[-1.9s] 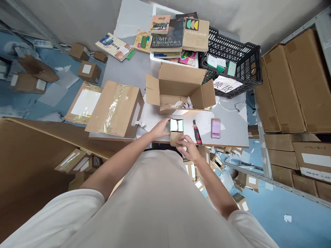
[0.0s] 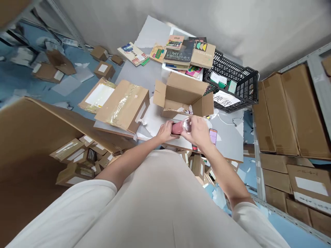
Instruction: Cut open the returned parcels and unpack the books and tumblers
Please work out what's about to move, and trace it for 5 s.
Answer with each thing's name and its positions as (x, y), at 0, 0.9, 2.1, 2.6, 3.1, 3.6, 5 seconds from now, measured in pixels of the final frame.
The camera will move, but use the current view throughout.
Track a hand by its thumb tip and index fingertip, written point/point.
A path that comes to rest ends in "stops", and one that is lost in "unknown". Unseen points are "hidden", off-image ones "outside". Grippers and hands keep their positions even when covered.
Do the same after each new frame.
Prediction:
small brown cardboard box: (175, 130) (185, 114) (185, 114) (185, 114) (173, 121) (179, 125) (186, 134)
pink tumbler: (181, 127) (196, 112) (198, 113) (195, 118) (195, 118) (189, 129) (179, 134)
left hand: (177, 137)/(174, 123) (181, 120)/(183, 119) (179, 127)/(180, 120) (172, 125)/(182, 129) (173, 128)/(166, 113) (177, 143)/(176, 119) (169, 142)/(175, 127)
right hand: (184, 129)/(187, 123) (219, 97)/(212, 90) (223, 105)/(217, 94) (214, 107)/(216, 101) (204, 122)/(217, 116) (198, 131)/(208, 127) (186, 138)/(183, 129)

